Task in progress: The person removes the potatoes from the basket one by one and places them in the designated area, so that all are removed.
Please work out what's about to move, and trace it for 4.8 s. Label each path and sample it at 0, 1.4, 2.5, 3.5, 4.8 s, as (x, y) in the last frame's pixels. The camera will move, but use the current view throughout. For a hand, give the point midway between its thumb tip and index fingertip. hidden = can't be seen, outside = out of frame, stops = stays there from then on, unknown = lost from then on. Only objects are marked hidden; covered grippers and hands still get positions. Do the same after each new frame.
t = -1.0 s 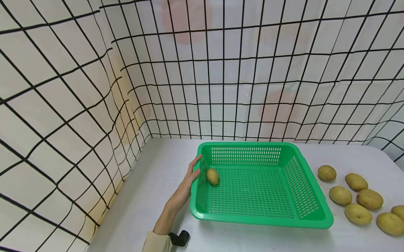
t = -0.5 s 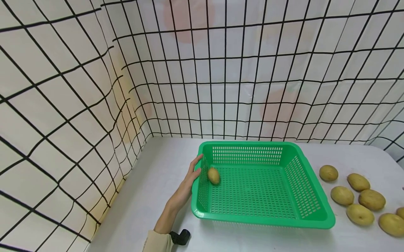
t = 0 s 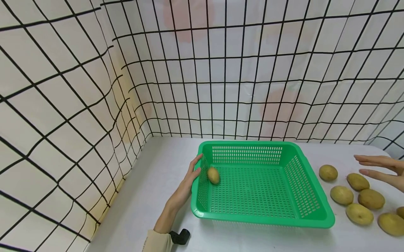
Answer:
right hand: (355, 160) (259, 143) (223, 161) (215, 172) (214, 173)

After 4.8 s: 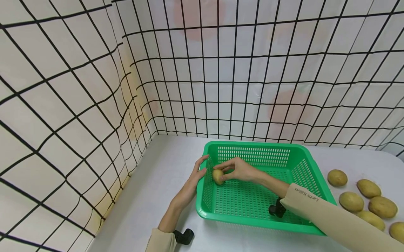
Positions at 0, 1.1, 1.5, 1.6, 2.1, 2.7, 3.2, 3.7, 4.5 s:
small yellow potato: (218, 176) (219, 178) (220, 176) (220, 174) (225, 165) (236, 155) (246, 149) (262, 144) (296, 144)
right hand: (219, 174) (220, 176) (221, 173) (221, 172) (226, 163) (238, 153) (247, 146) (264, 142) (300, 140)

